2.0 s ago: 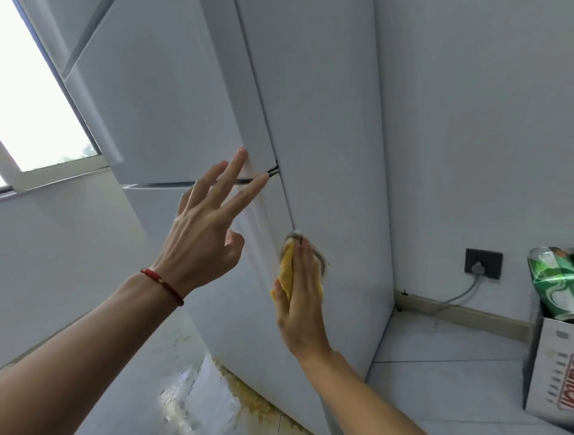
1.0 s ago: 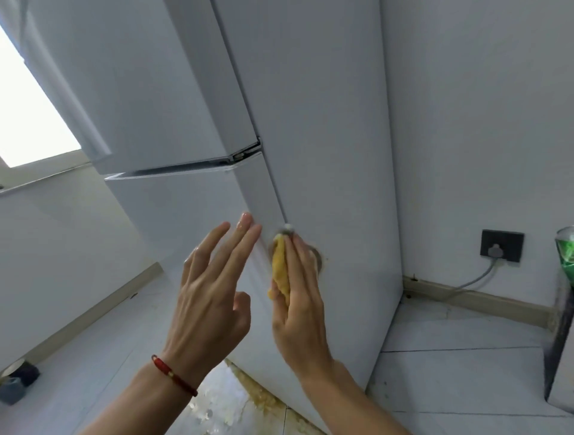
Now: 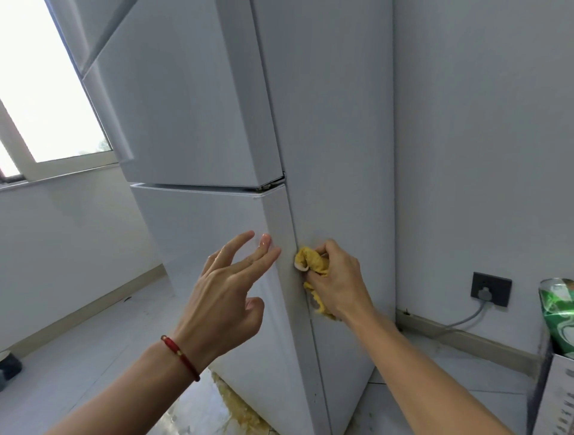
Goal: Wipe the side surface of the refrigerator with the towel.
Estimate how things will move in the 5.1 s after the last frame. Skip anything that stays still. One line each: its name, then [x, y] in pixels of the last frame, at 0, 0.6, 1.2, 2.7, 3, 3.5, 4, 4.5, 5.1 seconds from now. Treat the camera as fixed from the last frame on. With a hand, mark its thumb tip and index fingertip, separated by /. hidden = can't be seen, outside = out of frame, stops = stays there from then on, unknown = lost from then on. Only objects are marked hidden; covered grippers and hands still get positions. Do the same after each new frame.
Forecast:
yellow towel with white trim: [313, 272] [311, 270] [315, 274] [281, 305] [301, 382] [307, 388] [307, 382] outside [316, 433]
left hand: [247, 298]/[277, 245] [249, 299]/[276, 244] [245, 293]/[275, 246] [239, 357]/[242, 346] [239, 377]/[241, 362] [267, 387]/[272, 369] [262, 415]/[264, 392] [271, 433]/[277, 409] outside/[257, 414]
right hand: [310, 270]/[312, 262] [306, 259]/[314, 258] [299, 266]/[305, 261] [273, 305]/[301, 270] [296, 379]/[321, 354] [299, 385]/[328, 362] [296, 385]/[319, 362] outside/[338, 424] [304, 427]/[336, 409]

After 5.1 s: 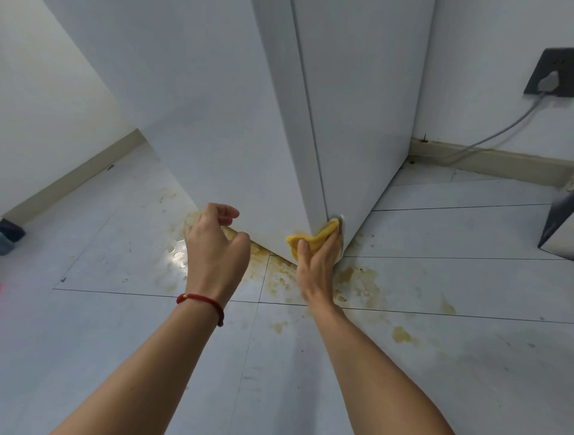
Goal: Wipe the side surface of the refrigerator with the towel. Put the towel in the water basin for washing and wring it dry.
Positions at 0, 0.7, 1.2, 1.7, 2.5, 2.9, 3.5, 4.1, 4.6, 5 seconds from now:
yellow towel with white trim: [314, 242] [313, 246] [347, 246] hidden hidden outside outside outside outside outside
left hand: [235, 238]/[238, 212] [227, 236]/[229, 212] [314, 228]/[335, 238] unknown
right hand: [301, 236]/[337, 221] [317, 245]/[318, 231] [376, 204]/[327, 219] unknown

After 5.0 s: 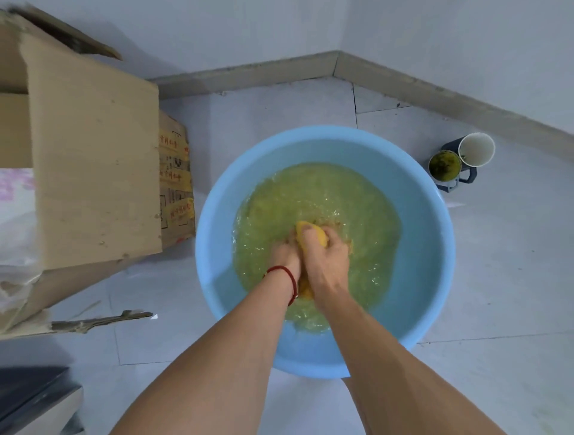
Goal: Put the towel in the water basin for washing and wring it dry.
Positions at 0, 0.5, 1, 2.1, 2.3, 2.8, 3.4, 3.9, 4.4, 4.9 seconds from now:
yellow towel with white trim: [310, 244] [304, 251] [303, 253] [359, 267] [336, 255] [455, 332] [355, 284] [369, 323] [362, 300] outside
left hand: [297, 224]/[311, 241] [282, 233]/[287, 236] [281, 232]/[274, 232] [403, 246]/[412, 251] [334, 284]/[354, 225] [362, 289]/[367, 296] [319, 276]/[331, 270] [324, 302]/[322, 306] [319, 325]/[318, 296] [441, 290]/[446, 305]
right hand: [304, 225]/[302, 236] [319, 237]/[321, 222] [327, 226]/[339, 220] [332, 314]/[356, 198] [351, 282]/[361, 253] outside [352, 307]/[351, 276] [393, 341]/[367, 283] [347, 382]/[359, 338] unknown

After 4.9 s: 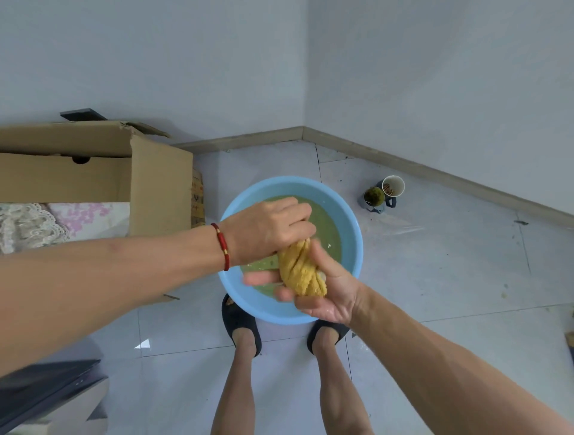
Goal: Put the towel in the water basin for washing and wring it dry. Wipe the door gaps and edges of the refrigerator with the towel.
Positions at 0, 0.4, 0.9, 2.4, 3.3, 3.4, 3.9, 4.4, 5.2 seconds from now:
yellow towel with white trim: [300, 266] [284, 254] [286, 253] hidden hidden hidden hidden hidden hidden
left hand: [297, 225]/[300, 230] [263, 250]/[265, 252] [278, 282]/[276, 275] unknown
right hand: [296, 244]/[254, 262] [283, 264]/[284, 253] [296, 245]/[288, 231] unknown

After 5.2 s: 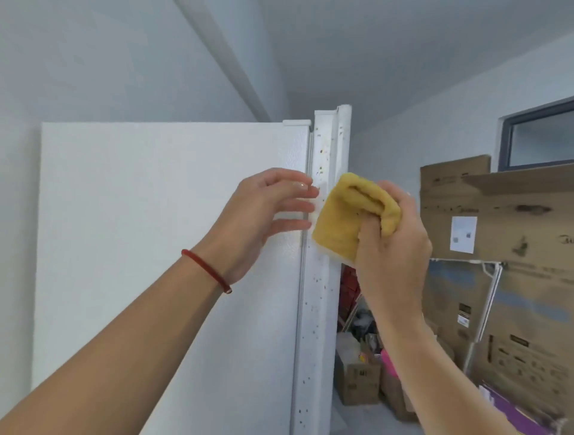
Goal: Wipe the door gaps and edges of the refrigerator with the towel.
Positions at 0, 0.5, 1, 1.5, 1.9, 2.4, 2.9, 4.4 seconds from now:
yellow towel with white trim: [352, 218] [413, 211] [341, 132] [341, 140] [335, 231] [328, 266] [338, 177] [321, 393]
left hand: [302, 193]/[312, 188] [286, 170]/[299, 161] [282, 124]/[294, 113] [295, 82]/[316, 101] [282, 162]/[292, 150] [257, 202]/[268, 191] [263, 205]/[278, 179] [281, 365]/[287, 324]
right hand: [374, 210]/[367, 190] [439, 176]/[426, 191] [325, 155]/[333, 109] [318, 154]/[334, 111] [312, 245]/[329, 206] [309, 281]/[328, 244] [318, 191]/[336, 152] [300, 410]/[316, 375]

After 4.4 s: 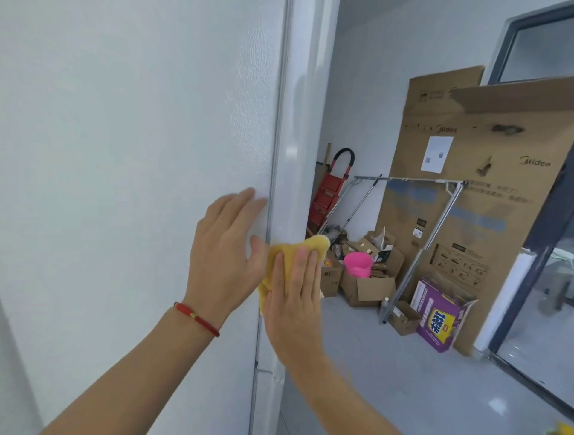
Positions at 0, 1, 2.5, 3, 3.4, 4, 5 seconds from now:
yellow towel with white trim: [291, 267] [296, 231] [279, 370] outside outside [267, 402] [271, 399]
left hand: [253, 237]/[261, 202] [219, 317]/[222, 282] [208, 393]/[215, 374] outside outside [266, 393]/[273, 389] [287, 391]/[268, 388]
right hand: [272, 281]/[288, 253] [293, 249]/[299, 220] [282, 383]/[268, 378] [248, 417]/[228, 421] outside [289, 386]/[269, 396] [325, 388]/[301, 381]

